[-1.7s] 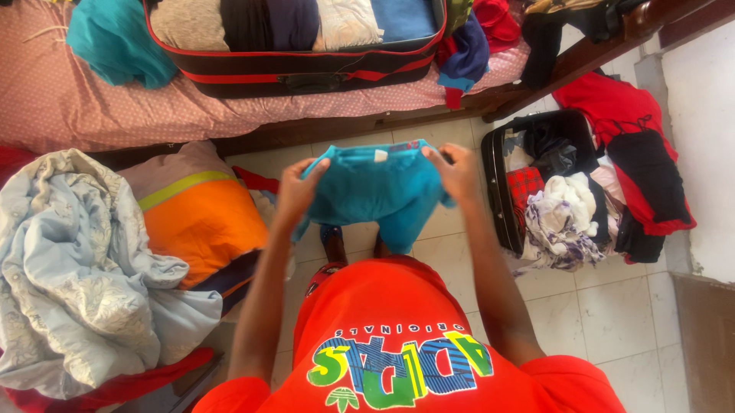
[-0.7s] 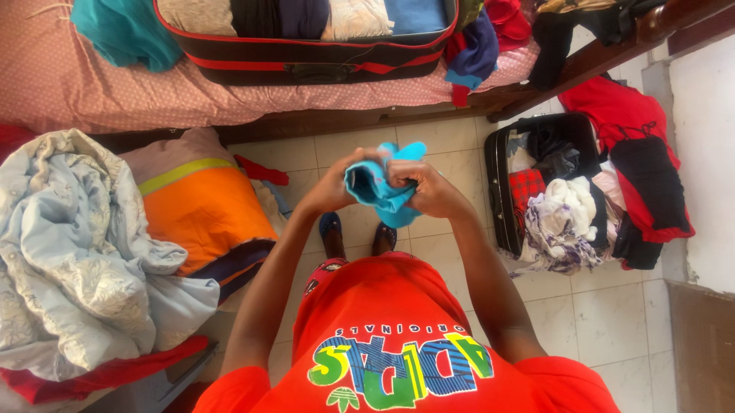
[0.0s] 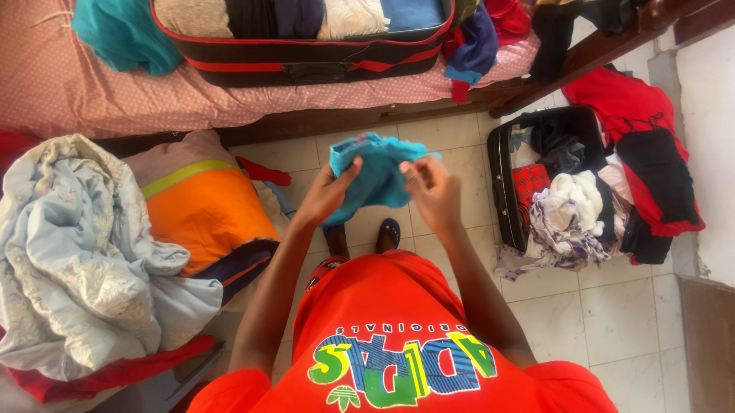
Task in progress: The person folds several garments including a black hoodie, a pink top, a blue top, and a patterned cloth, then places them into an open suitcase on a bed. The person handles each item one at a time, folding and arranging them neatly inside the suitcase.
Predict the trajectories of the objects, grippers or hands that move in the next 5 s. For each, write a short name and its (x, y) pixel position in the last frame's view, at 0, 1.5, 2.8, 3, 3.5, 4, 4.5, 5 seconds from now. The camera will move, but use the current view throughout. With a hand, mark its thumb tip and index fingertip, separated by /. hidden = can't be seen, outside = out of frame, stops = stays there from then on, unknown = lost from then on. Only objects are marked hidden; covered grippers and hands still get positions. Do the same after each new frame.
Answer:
turquoise garment: (374, 172) (372, 166) (370, 170) (362, 188) (374, 202) (368, 192) (339, 174) (377, 176)
left hand: (359, 163)/(369, 163) (388, 220)/(374, 178) (336, 191)/(330, 170) (330, 220)/(361, 177) (355, 208)/(367, 175) (369, 199)/(355, 190) (336, 178)/(328, 174) (381, 215)/(368, 185)
right hand: (403, 168)/(411, 169) (390, 166)/(379, 162) (370, 200)/(363, 188) (369, 225)/(367, 213) (385, 193)/(389, 190) (395, 191)/(394, 183) (376, 208)/(391, 159) (388, 168)/(389, 166)

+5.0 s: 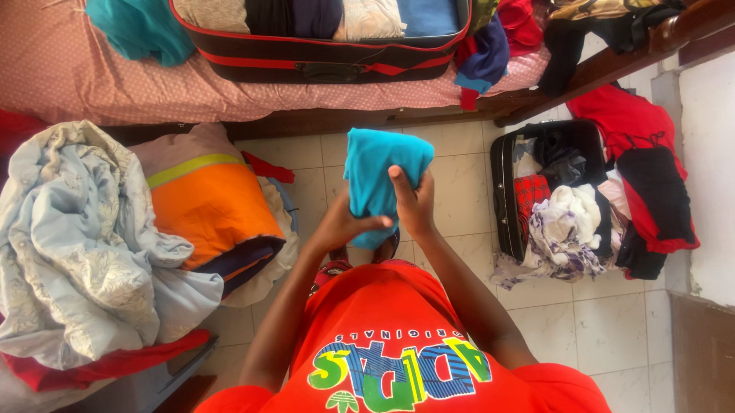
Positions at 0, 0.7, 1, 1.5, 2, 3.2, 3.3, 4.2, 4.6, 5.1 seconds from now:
turquoise garment: (382, 178) (388, 175) (376, 190) (373, 215) (381, 203) (376, 184) (380, 183) (386, 187) (400, 196) (385, 168)
left hand: (385, 217)/(372, 186) (373, 217)/(373, 201) (364, 215)/(361, 194) (355, 226)/(375, 179) (381, 209)/(360, 178) (332, 161)/(339, 181) (329, 177)/(343, 188) (363, 202)/(384, 199) (378, 204)/(395, 198) (373, 147)/(389, 145)
right hand: (394, 170)/(394, 168) (413, 167)/(403, 162) (406, 173)/(384, 176) (387, 198)/(383, 195) (411, 199)/(396, 173) (381, 171)/(391, 163) (392, 161)/(403, 152) (404, 195)/(409, 175) (421, 214)/(421, 184) (402, 206)/(396, 161)

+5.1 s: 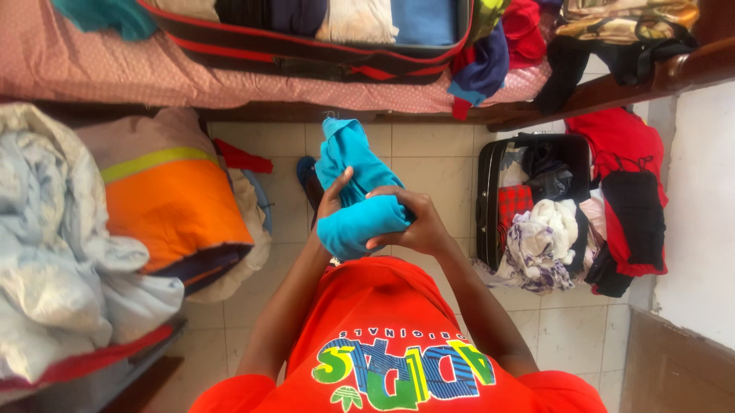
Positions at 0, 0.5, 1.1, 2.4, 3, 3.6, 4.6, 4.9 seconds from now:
turquoise garment: (358, 201) (305, 112) outside outside outside (279, 27) (274, 30) outside
left hand: (349, 173)/(368, 168) (281, 50)/(309, 60) outside outside (279, 8)/(276, 3) (285, 58)/(278, 49) (268, 46)/(287, 72) (220, 15)/(223, 15)
right hand: (370, 252)/(369, 200) (301, 159)/(298, 102) (295, 14)/outside (319, 33)/(318, 21) (339, 27)/(327, 7) (309, 36)/(308, 31) (309, 39)/(266, 6) (262, 5)/outside

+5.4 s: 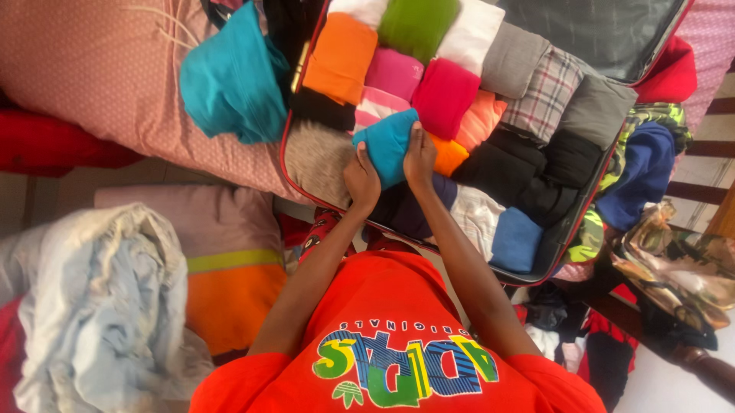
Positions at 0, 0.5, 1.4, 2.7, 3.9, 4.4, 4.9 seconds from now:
turquoise garment: (387, 146) (378, 126) (416, 141) (431, 125) (326, 96) stops
left hand: (362, 143)/(370, 150) (355, 109)/(356, 94) (406, 140)/(392, 110) (404, 172)/(391, 146) (325, 115)/(315, 100) (319, 82)/(306, 77) (316, 76)/(313, 59)
right hand: (416, 124)/(405, 135) (410, 118)/(417, 109) (469, 149)/(488, 111) (436, 149)/(455, 147) (331, 94)/(336, 90) (332, 96)/(336, 97) (334, 87)/(355, 93)

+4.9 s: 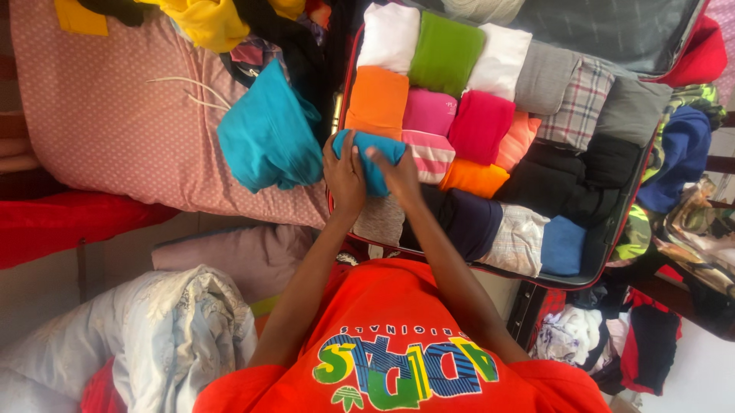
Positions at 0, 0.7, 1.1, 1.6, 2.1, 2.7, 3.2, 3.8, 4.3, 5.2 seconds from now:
turquoise garment: (370, 158) (357, 152) (360, 147) (359, 157) (367, 148) (362, 150) (363, 144) (360, 151) stops
left hand: (355, 147)/(349, 129) (389, 152)/(345, 119) (376, 144)/(349, 119) (355, 164)/(342, 138) (369, 150)/(355, 121) (368, 162)/(363, 134) (371, 151)/(366, 123) (376, 151)/(375, 130) (378, 150)/(375, 126) (382, 166)/(384, 128)
right hand: (371, 150)/(389, 148) (366, 89)/(390, 97) (374, 126)/(399, 105) (373, 155)/(384, 138) (382, 146)/(393, 131) (376, 156)/(393, 137) (378, 155)/(390, 131) (373, 94)/(391, 96) (375, 85)/(390, 99) (392, 153)/(396, 123)

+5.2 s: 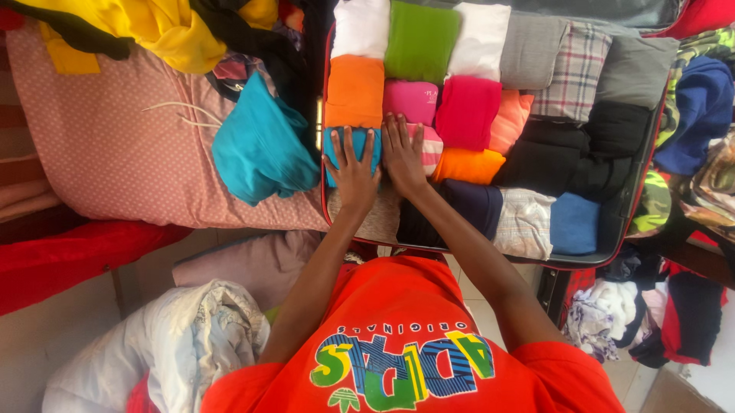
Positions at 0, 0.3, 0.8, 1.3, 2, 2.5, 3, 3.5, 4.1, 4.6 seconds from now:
left hand: (378, 168)/(372, 130) (365, 160)/(370, 130) (370, 184)/(370, 158) (380, 192)/(377, 164) (404, 237)/(397, 222) (426, 253)/(427, 221) (455, 230)/(457, 197) (512, 241)/(511, 229) (579, 266)/(572, 257) (645, 255)/(634, 241)
right hand: (387, 152)/(386, 122) (392, 164)/(384, 134) (365, 230)/(375, 189) (371, 238)/(377, 195) (409, 216)/(415, 191) (432, 218)/(435, 194) (459, 221)/(467, 196) (521, 243)/(519, 227) (581, 262)/(578, 255) (627, 214)/(647, 209)

